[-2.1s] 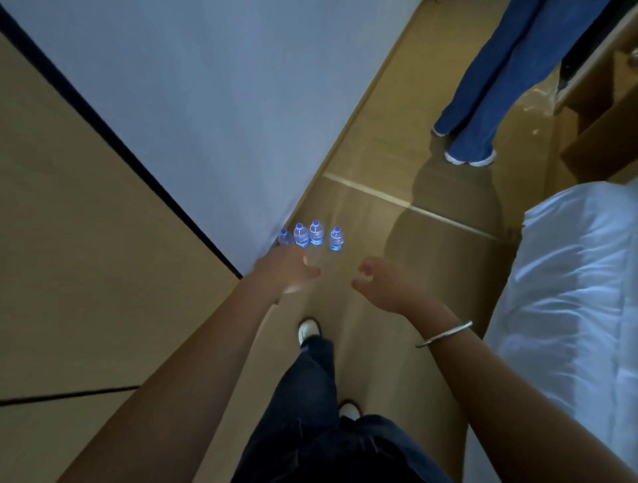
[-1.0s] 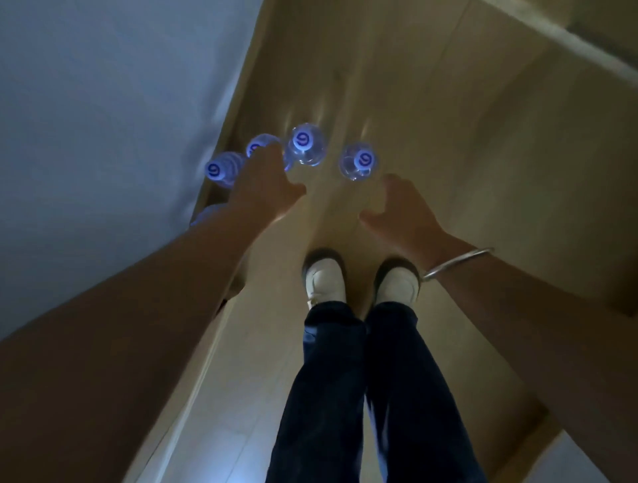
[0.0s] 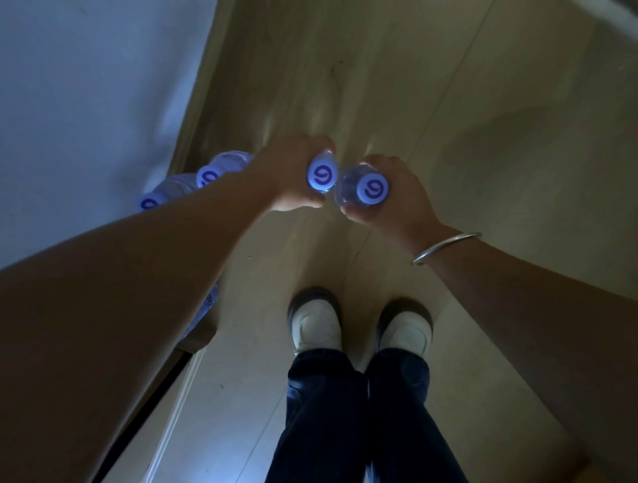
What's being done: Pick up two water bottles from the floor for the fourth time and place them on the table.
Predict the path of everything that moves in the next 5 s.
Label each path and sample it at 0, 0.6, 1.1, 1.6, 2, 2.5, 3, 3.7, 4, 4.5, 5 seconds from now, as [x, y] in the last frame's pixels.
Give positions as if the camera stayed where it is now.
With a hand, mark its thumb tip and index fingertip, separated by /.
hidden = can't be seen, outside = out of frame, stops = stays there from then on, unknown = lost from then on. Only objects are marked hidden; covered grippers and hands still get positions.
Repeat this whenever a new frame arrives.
clear water bottle with purple cap: [322, 172] [286, 441] hidden hidden hidden hidden hidden hidden hidden outside outside
clear water bottle with purple cap: [362, 189] [416, 390] hidden hidden hidden hidden hidden hidden hidden outside outside
left hand: [320, 200]/[329, 163] outside unknown
right hand: [340, 204]/[355, 178] outside/[389, 352] unknown

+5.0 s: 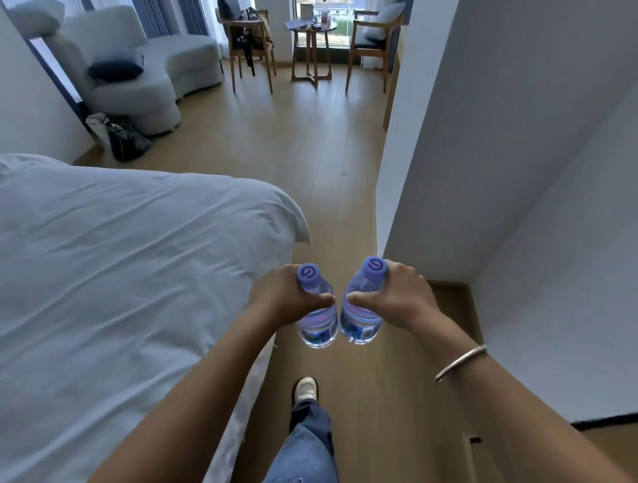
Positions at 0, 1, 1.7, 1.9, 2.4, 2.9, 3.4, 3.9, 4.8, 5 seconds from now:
clear water bottle with purple cap: [315, 307] [324, 122] [327, 76] [329, 61] [353, 46] [391, 30] [432, 21] [448, 24] [449, 29] [449, 29]
clear water bottle with purple cap: [364, 301] [347, 103] [344, 66] [345, 53] [366, 36] [401, 23] [438, 17] [453, 21] stops
left hand: [334, 293]/[304, 296] [332, 108]/[317, 106] [332, 65]/[321, 60] [334, 52]/[324, 46] [357, 37]/[349, 34] [396, 19]/[390, 20] [436, 15]/[430, 9] [453, 17]/[451, 11] [466, 2]/[469, 2] [462, 6]/[463, 7]
right hand: [344, 293]/[364, 282] [341, 98]/[351, 94] [340, 63]/[347, 60] [341, 50]/[348, 48] [362, 33]/[369, 32] [398, 21]/[403, 23] [440, 16]/[441, 16] [455, 21]/[456, 19] [456, 20]/[468, 26] [457, 20]/[464, 25]

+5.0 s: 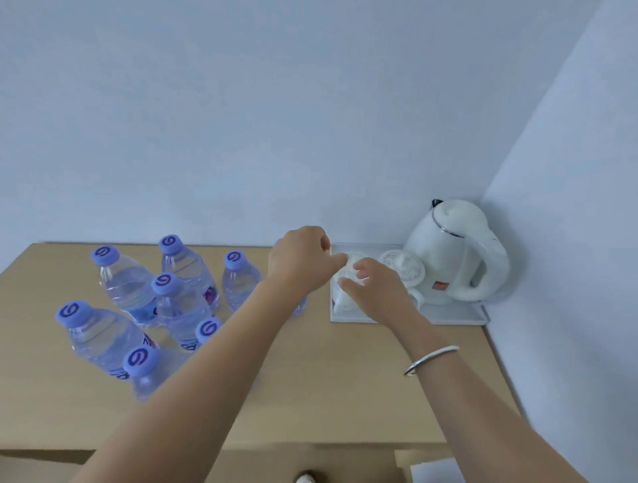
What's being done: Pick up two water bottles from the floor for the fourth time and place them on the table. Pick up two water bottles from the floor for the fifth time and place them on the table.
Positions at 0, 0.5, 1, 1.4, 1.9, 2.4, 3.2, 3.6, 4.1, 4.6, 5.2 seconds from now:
left hand: [340, 253]/[328, 249] outside/[549, 464] outside outside outside outside outside outside outside outside outside
right hand: [339, 276]/[350, 265] outside/[590, 480] outside unknown

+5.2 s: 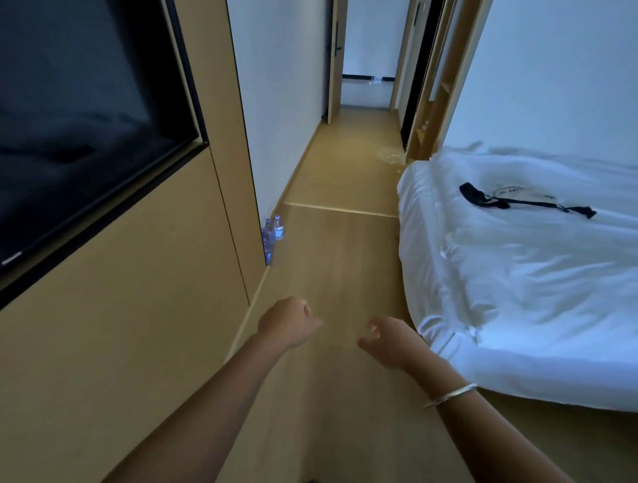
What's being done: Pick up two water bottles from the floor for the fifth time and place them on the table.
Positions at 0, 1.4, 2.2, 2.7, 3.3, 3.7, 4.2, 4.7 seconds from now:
clear water bottle with purple cap: [269, 232] [269, 232] [269, 232] [269, 232] [269, 232] [269, 232] [274, 229] [286, 203]
clear water bottle with purple cap: [278, 228] [278, 228] [278, 228] [278, 228] [278, 228] [278, 228] [284, 226] [292, 196]
left hand: [320, 317]/[309, 319] [308, 171]/[302, 177] [279, 151]/[276, 149] [281, 167]/[277, 172] [276, 217]/[270, 220] [275, 228]/[262, 232] [279, 227]/[274, 228] [291, 199]/[283, 201]
right hand: [357, 336]/[366, 325] [326, 169]/[329, 171] [293, 145]/[294, 147] [294, 158]/[294, 162] [286, 211]/[285, 210] [281, 228]/[276, 222] [284, 224]/[281, 222] [293, 193]/[286, 193]

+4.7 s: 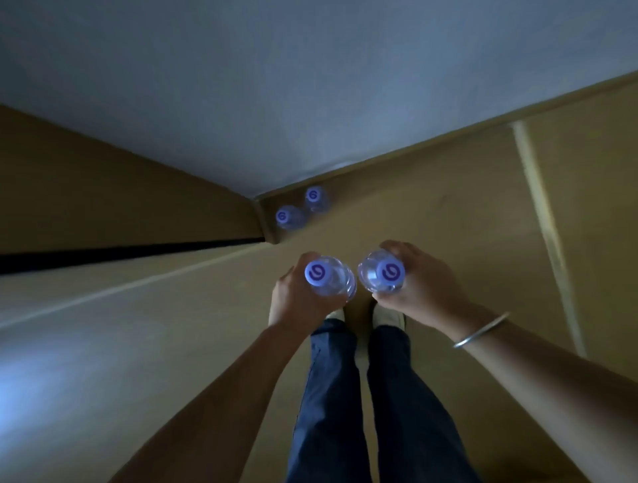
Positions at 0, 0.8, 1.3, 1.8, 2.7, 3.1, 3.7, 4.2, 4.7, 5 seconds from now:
clear water bottle with purple cap: [329, 277] outside hidden hidden outside outside outside outside outside outside
clear water bottle with purple cap: [383, 272] outside hidden hidden outside outside outside outside outside outside
left hand: [348, 292]/[328, 265] outside unknown
right hand: [378, 287]/[375, 249] outside unknown

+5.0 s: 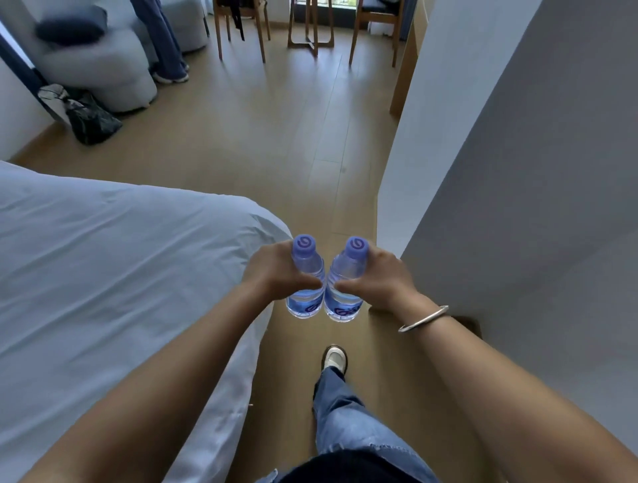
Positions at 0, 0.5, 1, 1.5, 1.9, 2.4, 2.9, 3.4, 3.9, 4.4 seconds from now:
clear water bottle with purple cap: [305, 277] [314, 149] [310, 78] [322, 46] [348, 14] outside outside outside outside [454, 2]
clear water bottle with purple cap: [347, 279] [345, 155] [332, 89] [341, 52] [363, 26] [391, 9] outside outside [461, 1] [461, 3]
left hand: [320, 279]/[305, 268] [326, 150]/[314, 138] [318, 77]/[314, 69] [329, 44]/[326, 40] [353, 15]/[350, 10] outside outside outside outside [442, 10]/[439, 12]
right hand: [334, 281]/[344, 254] [335, 152]/[343, 136] [324, 84]/[334, 77] [333, 47]/[344, 41] [357, 22]/[367, 18] [386, 4]/[395, 4] outside outside outside [453, 5]/[466, 8]

